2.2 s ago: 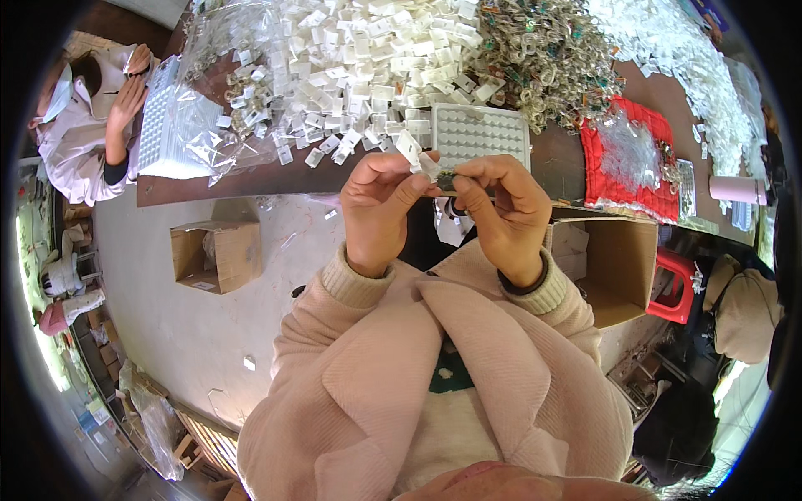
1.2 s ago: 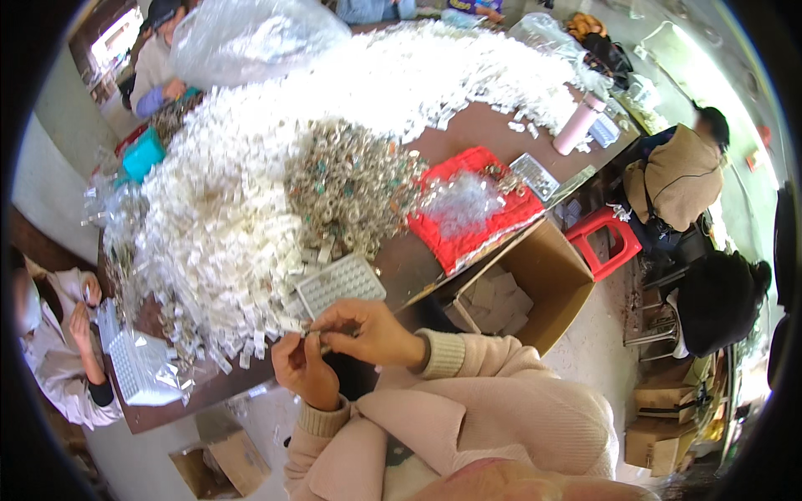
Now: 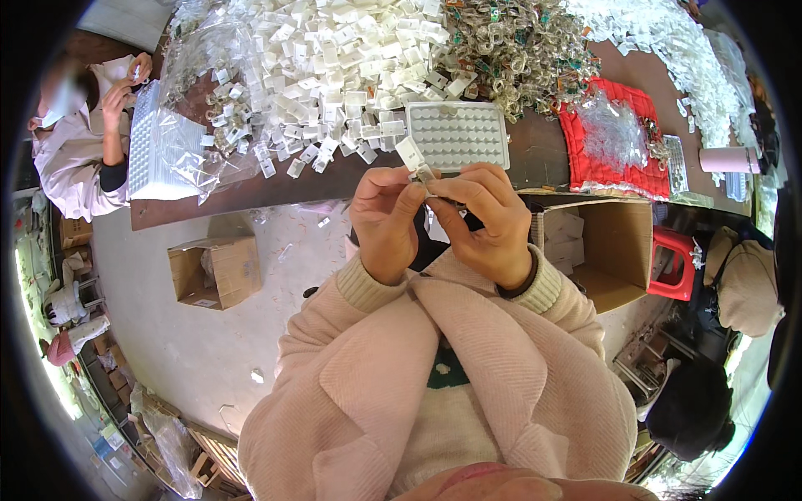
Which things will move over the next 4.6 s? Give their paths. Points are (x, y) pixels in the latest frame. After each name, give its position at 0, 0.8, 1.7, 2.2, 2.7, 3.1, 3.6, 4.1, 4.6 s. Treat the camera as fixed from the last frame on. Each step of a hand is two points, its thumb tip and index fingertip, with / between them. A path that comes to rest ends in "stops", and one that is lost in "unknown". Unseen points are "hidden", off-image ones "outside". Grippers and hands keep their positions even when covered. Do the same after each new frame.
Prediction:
white plastic keychain light casing: (415, 159) (402, 142) (398, 146) (396, 148) (389, 161) (384, 162) (411, 162) (423, 161) (428, 159)
clear keychain clip with circuit board: (426, 179) (414, 184) (410, 185) (408, 186) (396, 196) (396, 208) (422, 209) (430, 206) (432, 204)
empty white battery tray: (457, 134) (457, 134) (457, 134) (457, 134) (452, 129) (625, 214) hidden hidden hidden
left hand: (412, 189)/(403, 177) (396, 165)/(395, 153) (404, 172)/(405, 163) (382, 160)/(383, 149) (368, 169)/(374, 156) (365, 178)/(379, 168) (391, 184)/(404, 171) (405, 179)/(416, 172) (411, 179)/(421, 170)
right hand: (440, 201)/(440, 186) (457, 115)/(450, 103) (437, 187)/(414, 166) (454, 174)/(459, 170) (468, 172)/(472, 165) (624, 248)/(627, 249) (561, 211)/(563, 204) (503, 168)/(500, 155) (508, 158)/(511, 148)

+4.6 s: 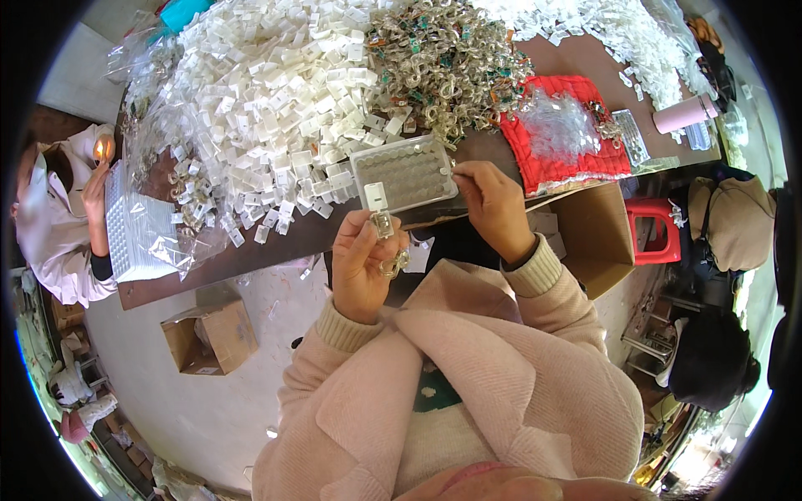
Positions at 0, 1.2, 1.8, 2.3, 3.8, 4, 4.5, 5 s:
white plastic keychain light casing: (377, 204) (387, 205) (393, 225) (386, 228) (405, 226) (428, 231) (414, 234) (411, 243)
clear keychain clip with circuit board: (390, 245) (393, 247) (398, 261) (395, 262) (400, 254) (424, 262) (410, 264) (408, 268)
left hand: (364, 227)/(373, 216) (375, 231)/(381, 216) (372, 222)/(387, 205) (369, 223)/(391, 209) (388, 220)/(401, 213) (411, 235)/(416, 218) (398, 236)/(403, 221) (402, 247)/(394, 233)
right hand: (456, 183)/(456, 172) (415, 225)/(409, 191) (405, 240)/(397, 225) (407, 242)/(399, 227) (547, 156)/(545, 141) (504, 186)/(503, 180) (429, 227)/(425, 221) (427, 233)/(423, 230)

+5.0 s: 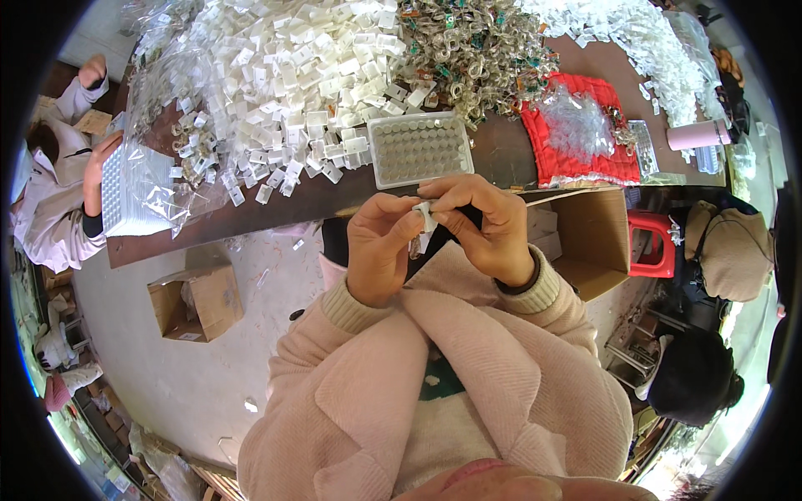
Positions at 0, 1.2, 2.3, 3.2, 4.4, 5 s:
white plastic keychain light casing: (425, 217) (383, 207) (414, 215) (430, 218) (406, 222) (347, 222)
clear keychain clip with circuit board: (419, 242) (372, 234) (406, 237) hidden (393, 254) (348, 250)
left hand: (414, 220)/(408, 205) (367, 202)/(382, 189) (403, 206)/(419, 199) (419, 209)/(435, 206) (391, 218)/(403, 205) (336, 211)/(352, 201)
right hand: (442, 209)/(439, 205) (446, 123)/(446, 115) (647, 188)/(649, 189) (645, 158)/(646, 159) (472, 161)/(473, 151) (362, 161)/(360, 150)

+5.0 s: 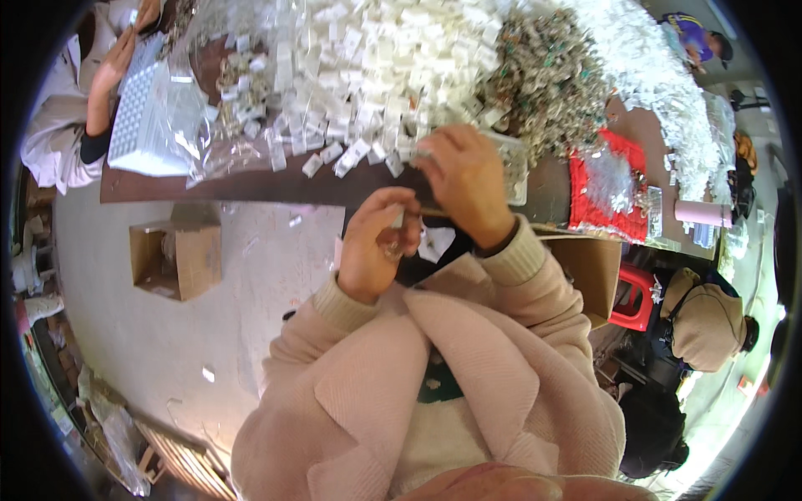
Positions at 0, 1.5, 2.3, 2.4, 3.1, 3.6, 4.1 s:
white plastic keychain light casing: hidden (430, 195) (445, 201) (454, 201) (463, 189) (454, 196) (451, 199)
clear keychain clip with circuit board: hidden (591, 160) (627, 156) (623, 170) (489, 215) (480, 216) (468, 220)
left hand: (390, 205)/(407, 199) (429, 212)/(438, 198) (440, 212)/(451, 204) (449, 214)/(459, 204) (462, 209)/(465, 189) (462, 221)/(458, 197) (459, 224)/(448, 207)
right hand: (426, 162)/(429, 151) (587, 159)/(596, 153) (641, 164)/(637, 152) (634, 175)/(627, 158) (489, 222)/(497, 204) (492, 221)/(497, 209) (479, 232)/(474, 214)

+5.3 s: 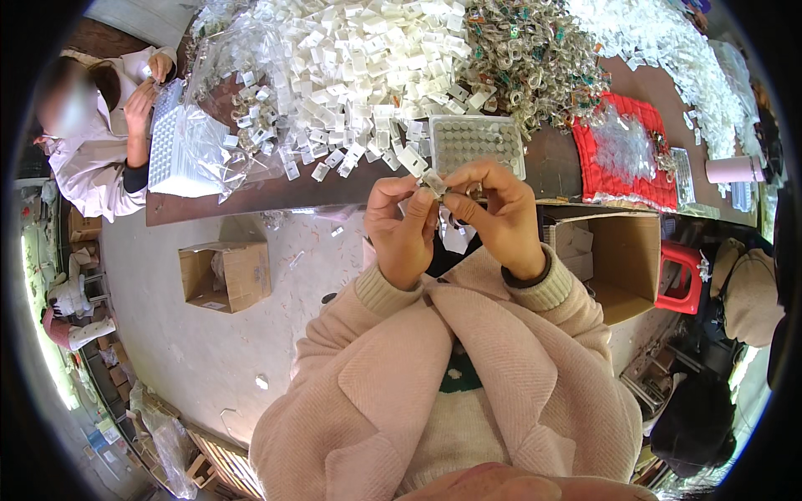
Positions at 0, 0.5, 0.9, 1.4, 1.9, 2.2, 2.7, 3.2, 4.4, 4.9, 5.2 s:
white plastic keychain light casing: (417, 167) (424, 174) (430, 179) (437, 168) (447, 169) (449, 174) (432, 174) (437, 171) (448, 180) (437, 190) (433, 190)
clear keychain clip with circuit board: (451, 190) (449, 209) (445, 215) (449, 215) (454, 218) (452, 223) (443, 215) (449, 212) (444, 226) (442, 230) (446, 233)
left hand: (424, 195)/(414, 187) (419, 194)/(419, 185) (422, 198)/(422, 188) (426, 188)/(429, 176) (435, 194)/(436, 180) (436, 196)/(437, 184) (421, 192)/(423, 182) (425, 190)/(427, 180) (429, 194)/(437, 187) (418, 185)/(434, 175) (413, 187)/(432, 174)
right hand: (449, 201)/(450, 185) (489, 190)/(484, 174) (484, 173)/(479, 162) (478, 171)/(476, 160) (467, 187)/(460, 174) (467, 199)/(455, 182) (476, 175)/(464, 159) (467, 174)/(464, 167) (451, 175)/(445, 163) (451, 207)/(438, 187) (447, 199)/(434, 184)

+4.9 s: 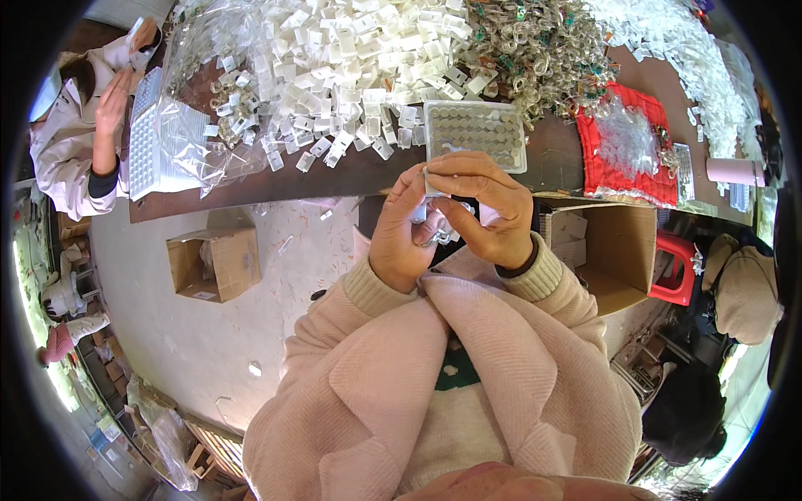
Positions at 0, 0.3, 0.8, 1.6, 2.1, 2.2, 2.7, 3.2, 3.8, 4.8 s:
white plastic keychain light casing: (432, 183) (428, 183) (448, 197) (453, 195) (467, 198) (466, 195) (454, 200) (348, 202) (353, 217) (389, 202)
clear keychain clip with circuit board: (437, 227) (442, 230) (454, 229) (459, 229) (468, 227) (466, 225) (453, 226) (366, 229) hidden hidden
white plastic keychain light casing: hidden hidden hidden hidden hidden hidden hidden (364, 140) (389, 205) (415, 182)
left hand: (412, 177)/(428, 165) (406, 178)/(427, 164) (432, 187)/(442, 180) (442, 183)/(450, 175) (450, 196)/(453, 182) (449, 197)/(452, 183) (441, 201)/(439, 187) (327, 187)/(344, 182) (371, 210)/(381, 191) (403, 192)/(417, 186)
right hand: (448, 202)/(434, 182) (444, 194)/(430, 180) (537, 192)/(537, 177) (610, 155)/(611, 148) (484, 193)/(484, 182) (481, 196)/(479, 183) (472, 198)/(469, 189) (372, 152)/(365, 132) (408, 188)/(407, 180) (485, 46)/(486, 40)

